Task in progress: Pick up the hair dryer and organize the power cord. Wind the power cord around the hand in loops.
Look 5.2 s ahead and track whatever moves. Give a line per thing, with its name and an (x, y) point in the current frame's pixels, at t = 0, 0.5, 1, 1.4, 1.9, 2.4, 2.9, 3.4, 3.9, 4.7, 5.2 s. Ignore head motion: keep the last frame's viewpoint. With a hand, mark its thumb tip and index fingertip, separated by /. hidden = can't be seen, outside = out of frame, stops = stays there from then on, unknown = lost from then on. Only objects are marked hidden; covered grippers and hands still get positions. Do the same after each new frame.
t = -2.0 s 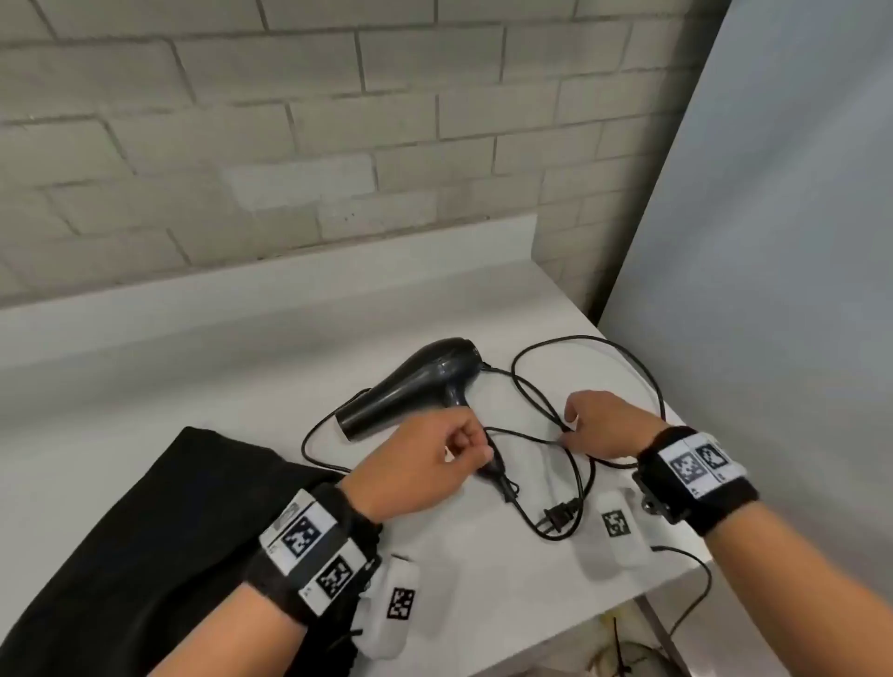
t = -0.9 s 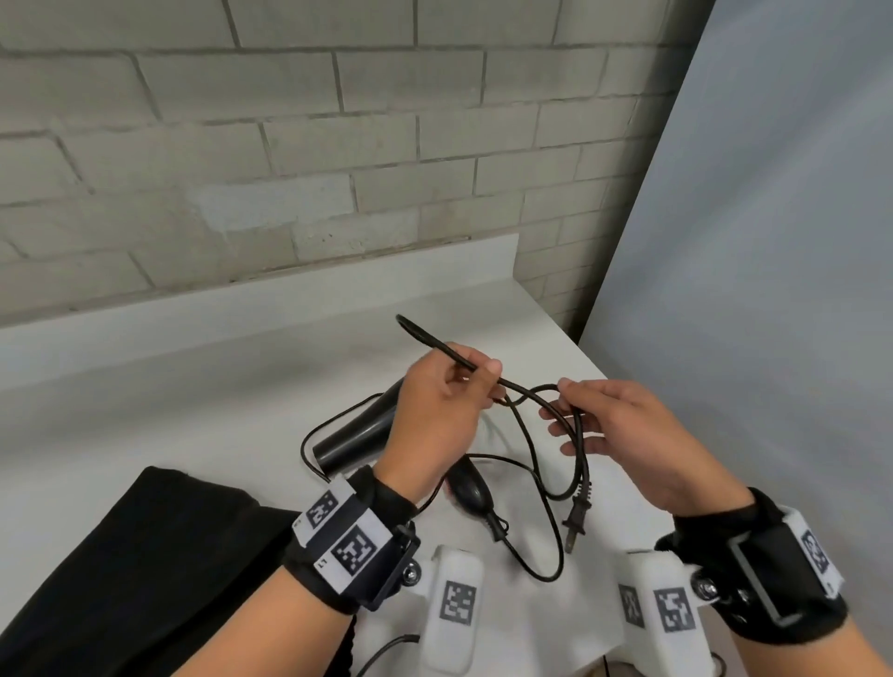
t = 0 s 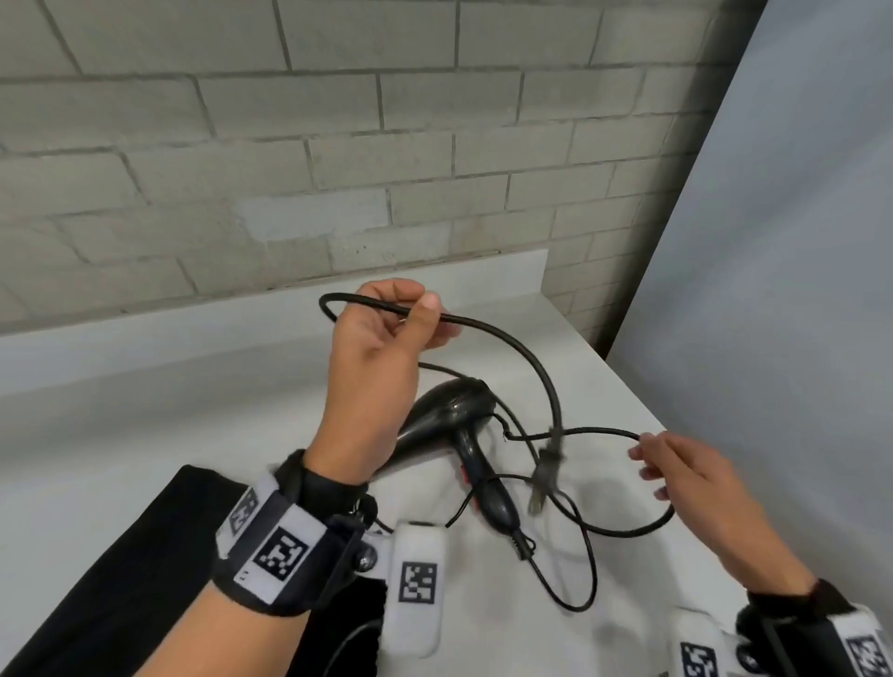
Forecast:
black hair dryer: (446, 415) (446, 415) (446, 415) (446, 415) (446, 415) (446, 415) (435, 400) (349, 386) (286, 415) (347, 527) (294, 564)
black power cord: (544, 412) (566, 498) (578, 483) (552, 470) (486, 378) (543, 287) (613, 354) (581, 414) (532, 346) (419, 299) (294, 309)
left hand: (430, 301)/(425, 295) (564, 517)/(573, 502) (456, 522)/(444, 509) (445, 374)/(444, 410) (433, 221)/(437, 265) (434, 281)/(409, 291) (427, 457)/(413, 400) (329, 436)/(325, 385) (293, 456)/(263, 445) (356, 554)/(352, 560) (236, 408)/(246, 362)
right hand: (643, 438)/(629, 467) (608, 402)/(557, 417) (664, 382)/(642, 430) (634, 426)/(612, 431) (566, 406)/(561, 380) (559, 303)/(532, 330) (648, 252)/(615, 268) (672, 325)/(669, 310) (602, 371)/(592, 374) (443, 349)/(415, 363) (358, 365)/(323, 352)

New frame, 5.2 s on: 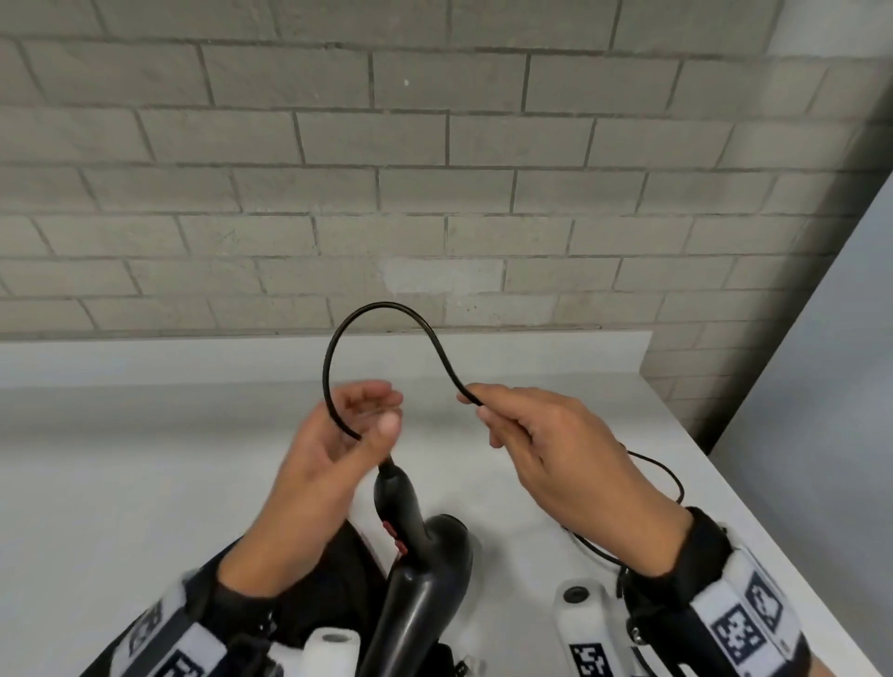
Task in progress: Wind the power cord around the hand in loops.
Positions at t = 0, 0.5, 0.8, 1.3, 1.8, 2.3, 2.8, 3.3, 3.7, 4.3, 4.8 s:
black hair dryer: (426, 565) (410, 567) (412, 569) (443, 585) (445, 590) (451, 586) (455, 588) (462, 590) (466, 599) (459, 587) (437, 570)
black power cord: (444, 356) (437, 393) (437, 466) (478, 414) (484, 379) (485, 405) (475, 412) (484, 418) (506, 409) (465, 405) (433, 398)
left hand: (400, 426)/(395, 392) (281, 321)/(305, 338) (309, 326)/(355, 323) (447, 355)/(488, 365) (432, 358)/(492, 418) (430, 359)/(448, 413) (413, 382)/(463, 399) (426, 386)/(452, 439) (463, 403)/(491, 468) (407, 388)/(446, 426) (363, 372)/(409, 380)
right hand: (485, 411)/(457, 395) (562, 478)/(558, 482) (563, 543)/(548, 528) (533, 412)/(520, 414) (528, 347)/(519, 361) (527, 371)/(510, 406) (520, 384)/(502, 417) (529, 393)/(510, 425) (565, 319)/(547, 358) (518, 463)/(506, 471) (585, 541)/(566, 519)

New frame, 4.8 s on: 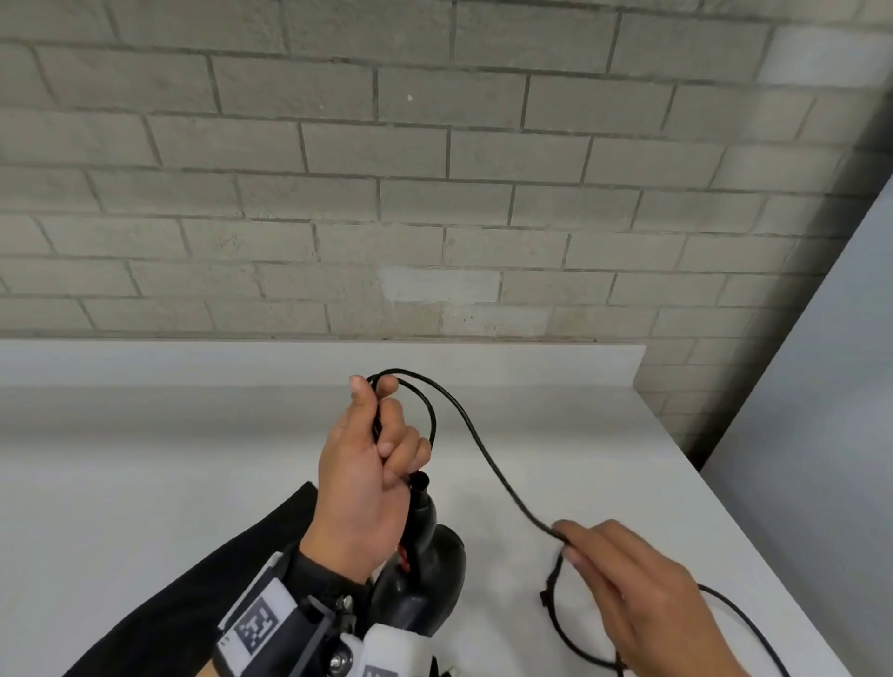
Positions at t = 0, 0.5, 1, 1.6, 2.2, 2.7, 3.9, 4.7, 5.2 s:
black hair dryer: (423, 572) (439, 591) (443, 596) (448, 599) (453, 604) (436, 581) (454, 606) (452, 595) (438, 581)
black power cord: (426, 405) (477, 438) (502, 451) (514, 457) (525, 467) (453, 418) (523, 456) (506, 466) (469, 438)
left hand: (357, 377)/(402, 386) (459, 399)/(487, 439) (484, 421)/(489, 481) (497, 455)/(492, 500) (490, 435)/(499, 502) (401, 394)/(427, 441) (521, 442)/(527, 504) (485, 444)/(490, 488) (444, 414)/(450, 450)
right hand: (572, 550)/(554, 528) (511, 536)/(510, 533) (509, 432)/(508, 407) (536, 435)/(506, 425) (526, 429)/(543, 465) (535, 518)/(528, 521) (513, 472)/(533, 438) (514, 435)/(502, 445) (570, 539)/(557, 496)

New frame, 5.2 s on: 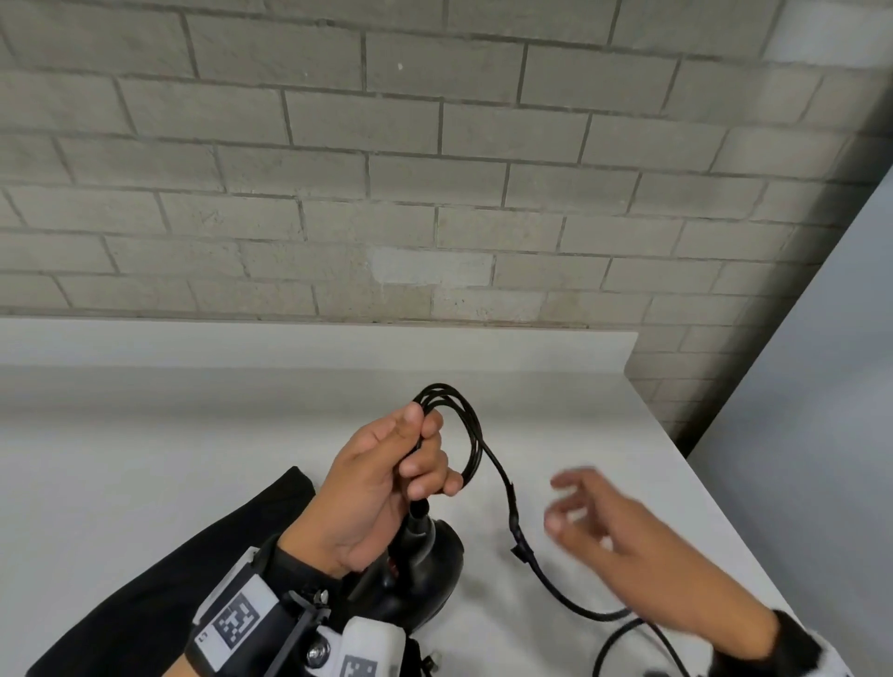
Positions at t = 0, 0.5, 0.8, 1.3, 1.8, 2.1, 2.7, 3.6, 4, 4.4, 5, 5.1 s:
black hair dryer: (419, 572) (421, 568) (426, 574) (432, 597) (432, 588) (433, 582) (428, 590) (425, 574) (425, 570) (428, 574) (427, 569) (425, 567)
black power cord: (453, 426) (453, 419) (475, 434) (512, 470) (515, 493) (504, 481) (509, 496) (490, 474) (480, 451) (478, 446) stops
left hand: (428, 401)/(434, 438) (421, 397)/(433, 431) (454, 413)/(466, 449) (498, 437)/(505, 490) (489, 438)/(492, 488) (479, 449)/(474, 490) (497, 466)/(481, 499) (461, 433)/(484, 421) (451, 408)/(466, 429) (464, 422)/(476, 423) (457, 411)/(472, 422) (453, 409)/(473, 404)
right hand: (555, 529)/(544, 484) (581, 562)/(562, 557) (560, 532)/(550, 534) (514, 468)/(504, 436) (502, 449)/(509, 459) (500, 438)/(511, 452) (530, 404)/(527, 400) (485, 475)/(474, 426) (469, 479)/(506, 412) (470, 470)/(464, 489) (507, 443)/(497, 471) (495, 495)/(477, 467)

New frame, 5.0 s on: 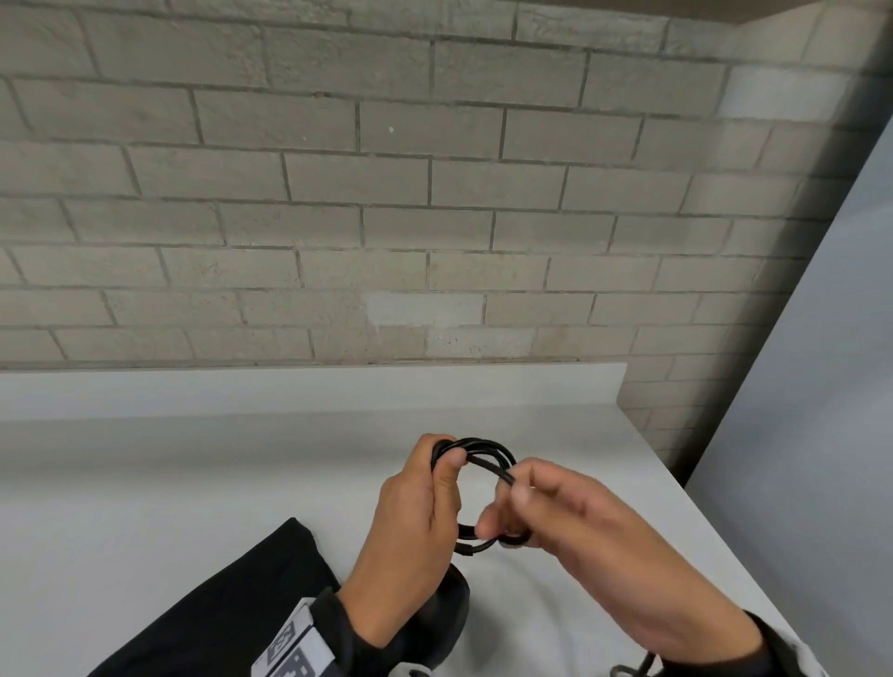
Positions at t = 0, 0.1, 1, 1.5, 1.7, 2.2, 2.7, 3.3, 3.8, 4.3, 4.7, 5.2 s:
black hair dryer: (437, 618) (435, 617) (429, 607) (417, 596) stops
black power cord: (479, 489) (477, 487) (478, 481) (428, 462) (429, 459) (436, 459) (436, 463) (450, 471) (436, 466) (453, 472) (441, 468) (452, 476)
left hand: (459, 455)/(474, 464) (456, 453)/(474, 447) (446, 437)/(456, 449) (388, 420)/(405, 432) (392, 418)/(406, 429) (406, 418)/(419, 430) (406, 421)/(417, 435) (427, 430)/(435, 439) (411, 428)/(420, 436) (430, 428)/(438, 437) (419, 429)/(425, 438) (429, 434)/(437, 444)
right hand: (510, 485)/(501, 514) (500, 538)/(482, 510) (487, 587)/(472, 564) (649, 577)/(626, 627) (636, 629)/(629, 623) (663, 588)/(689, 659) (646, 594)/(672, 586) (459, 527)/(455, 514) (669, 516)/(638, 488) (539, 576)/(505, 556) (513, 544)/(497, 574) (518, 576)/(520, 577)

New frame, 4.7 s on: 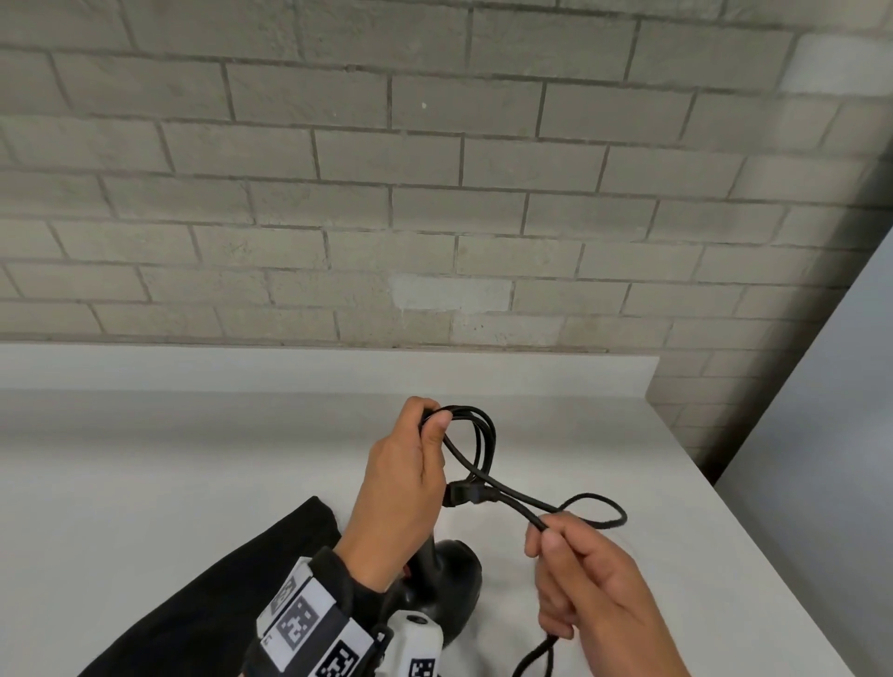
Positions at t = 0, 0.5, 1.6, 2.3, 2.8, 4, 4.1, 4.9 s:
black hair dryer: (444, 584) (448, 584) (448, 605) (447, 605) (452, 609) (452, 603) (451, 600) (445, 597)
black power cord: (469, 456) (480, 465) (505, 493) (501, 487) (506, 477) (498, 468) (494, 469) (488, 481)
left hand: (447, 416)/(452, 425) (458, 422)/(465, 432) (489, 461)/(490, 471) (460, 447)/(480, 482) (505, 473)/(500, 458) (485, 461)/(488, 455) (480, 455)/(484, 451) (468, 444)/(474, 436)
right hand: (542, 539)/(525, 569) (546, 572)/(548, 572) (496, 413)/(483, 426) (495, 475)/(482, 472) (505, 459)/(490, 453) (490, 497)/(484, 482) (491, 491)/(481, 500) (525, 458)/(498, 518)

